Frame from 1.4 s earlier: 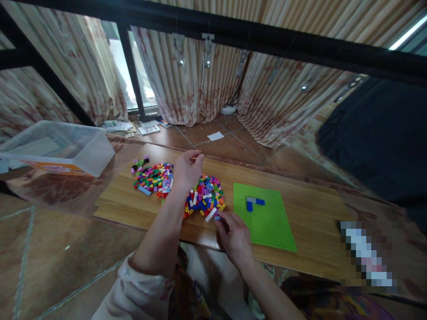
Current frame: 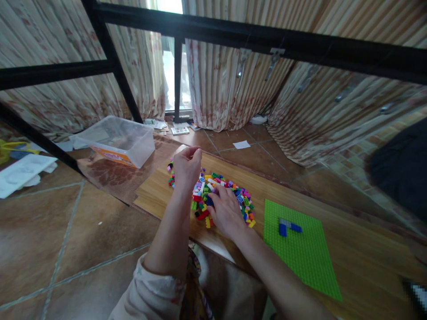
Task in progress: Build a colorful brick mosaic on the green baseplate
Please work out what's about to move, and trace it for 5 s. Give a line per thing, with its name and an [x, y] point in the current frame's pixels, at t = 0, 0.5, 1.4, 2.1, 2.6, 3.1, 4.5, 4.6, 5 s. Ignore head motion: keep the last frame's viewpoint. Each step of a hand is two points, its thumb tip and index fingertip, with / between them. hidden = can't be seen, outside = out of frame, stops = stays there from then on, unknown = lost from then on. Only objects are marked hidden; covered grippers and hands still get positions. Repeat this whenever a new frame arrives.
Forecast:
yellow brick: hidden hidden hidden hidden hidden hidden [308, 236] [306, 238] [295, 239]
left hand: [200, 150]/[202, 148] [205, 150]/[206, 149] [203, 150]/[204, 149] [205, 150]/[205, 149] [203, 150]/[204, 148] [204, 150]/[204, 148] [279, 204]/[280, 204] [281, 210]/[282, 209] [279, 223]/[281, 221]
right hand: [209, 207]/[206, 197] [210, 206]/[209, 198] [222, 190]/[220, 181] [233, 195]/[224, 193] [205, 178]/[203, 177] [207, 180]/[205, 180] [307, 239]/[301, 233] [304, 241]/[298, 236] [294, 243]/[290, 235]

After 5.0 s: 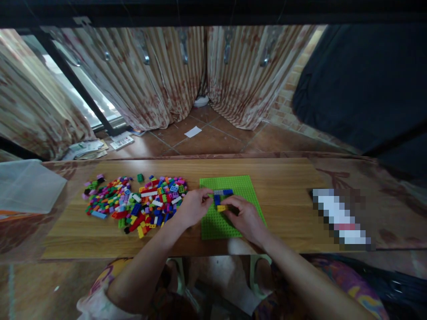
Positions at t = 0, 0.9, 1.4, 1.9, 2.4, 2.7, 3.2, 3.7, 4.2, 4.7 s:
dark green brick: [140, 178] [140, 178] [140, 178] [140, 178] [140, 178] [140, 178] [140, 178] [141, 177] [142, 177] [184, 166]
left hand: [210, 199]/[215, 195] [217, 204]/[213, 190] [217, 204]/[214, 192] [218, 204]/[214, 191] [219, 205]/[214, 191] [218, 205]/[214, 192] [217, 204]/[215, 193] [157, 170]/[157, 164] [145, 179]/[145, 173] [185, 172]/[182, 156]
right hand: [226, 210]/[220, 206] [224, 210]/[218, 205] [224, 207]/[222, 209] [225, 207]/[222, 210] [225, 208]/[222, 210] [224, 209]/[223, 211] [225, 210]/[222, 208] [233, 198]/[229, 198] [229, 200]/[227, 200] [244, 184]/[240, 183]

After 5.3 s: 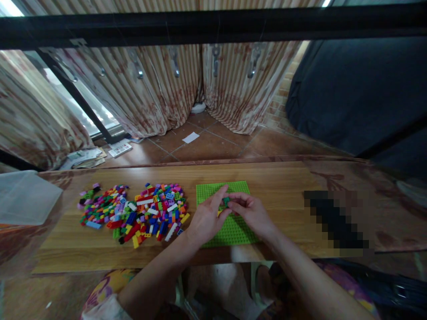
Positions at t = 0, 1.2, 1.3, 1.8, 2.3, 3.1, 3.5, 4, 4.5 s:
dark green brick: [225, 202] [233, 197] stops
left hand: [228, 210]/[227, 187] [209, 202]/[213, 188] [209, 202]/[213, 188] [209, 203]/[213, 188] [212, 203]/[218, 191] [229, 220]/[233, 204] [230, 220]/[233, 203] [233, 217]/[234, 204] [232, 214]/[233, 203]
right hand: [228, 203]/[226, 198] [235, 198]/[231, 195] [236, 198]/[231, 195] [234, 200]/[231, 197] [234, 200]/[230, 197] [234, 198]/[230, 197] [233, 196]/[230, 198] [230, 195]/[233, 199] [230, 193]/[237, 199]

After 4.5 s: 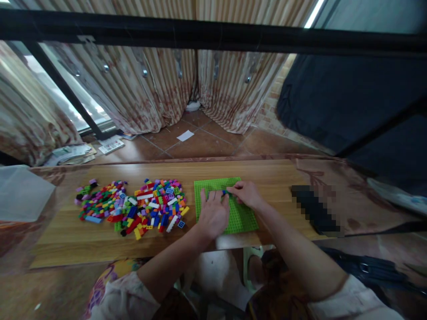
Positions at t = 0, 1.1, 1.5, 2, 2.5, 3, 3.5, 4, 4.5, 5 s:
small light blue square brick: [181, 224] [181, 224] [182, 222] [209, 222] [238, 212] [230, 201] stops
left hand: [228, 207]/[229, 197] [146, 173]/[151, 167] [125, 173]/[132, 168] [139, 174]/[146, 168] [160, 173]/[165, 169] [171, 175]/[176, 172] stops
right hand: [226, 188]/[232, 193] [179, 232]/[176, 226] [181, 225]/[179, 220] [209, 220]/[208, 215] [236, 212]/[238, 207] [230, 202]/[231, 201] [231, 205]/[232, 201] [229, 203]/[230, 198] [239, 199]/[239, 198] [235, 198]/[236, 198]

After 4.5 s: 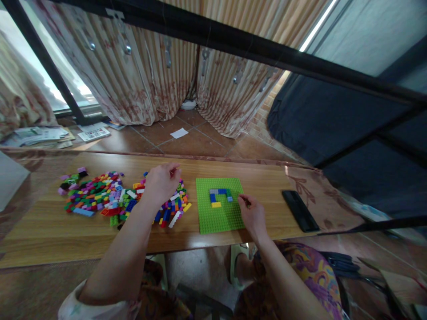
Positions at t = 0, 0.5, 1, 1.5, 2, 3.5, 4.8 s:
left hand: [179, 170]/[180, 167] [179, 170]/[180, 167] [179, 170]/[180, 168] [179, 171]/[180, 170] [181, 178]/[182, 177] [180, 178]/[182, 179] [151, 167]/[155, 165]
right hand: [240, 197]/[238, 196] [237, 196]/[236, 196] [232, 193]/[238, 189] [230, 194]/[240, 188] [229, 195]/[241, 186] [217, 174]/[218, 167] [201, 220]/[196, 216]

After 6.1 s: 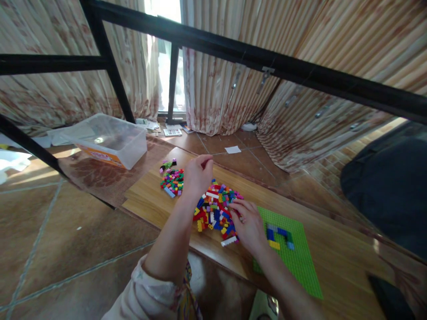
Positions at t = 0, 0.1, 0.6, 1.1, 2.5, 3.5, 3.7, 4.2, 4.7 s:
dark blue brick: hidden hidden [200, 204] [249, 220] [294, 249] [291, 248] [291, 248] [289, 246] [288, 246]
left hand: [211, 161]/[214, 158] [208, 160]/[211, 156] [208, 158]/[209, 153] [227, 162]/[227, 158] [292, 250]/[290, 247] [290, 250]/[287, 248] stops
right hand: [231, 210]/[226, 206] [221, 209]/[215, 204] [204, 205]/[198, 202] [253, 225]/[246, 217] [306, 250]/[300, 256] [297, 246]/[293, 249] [296, 246]/[292, 250] [293, 245]/[291, 250] [291, 245]/[292, 250]

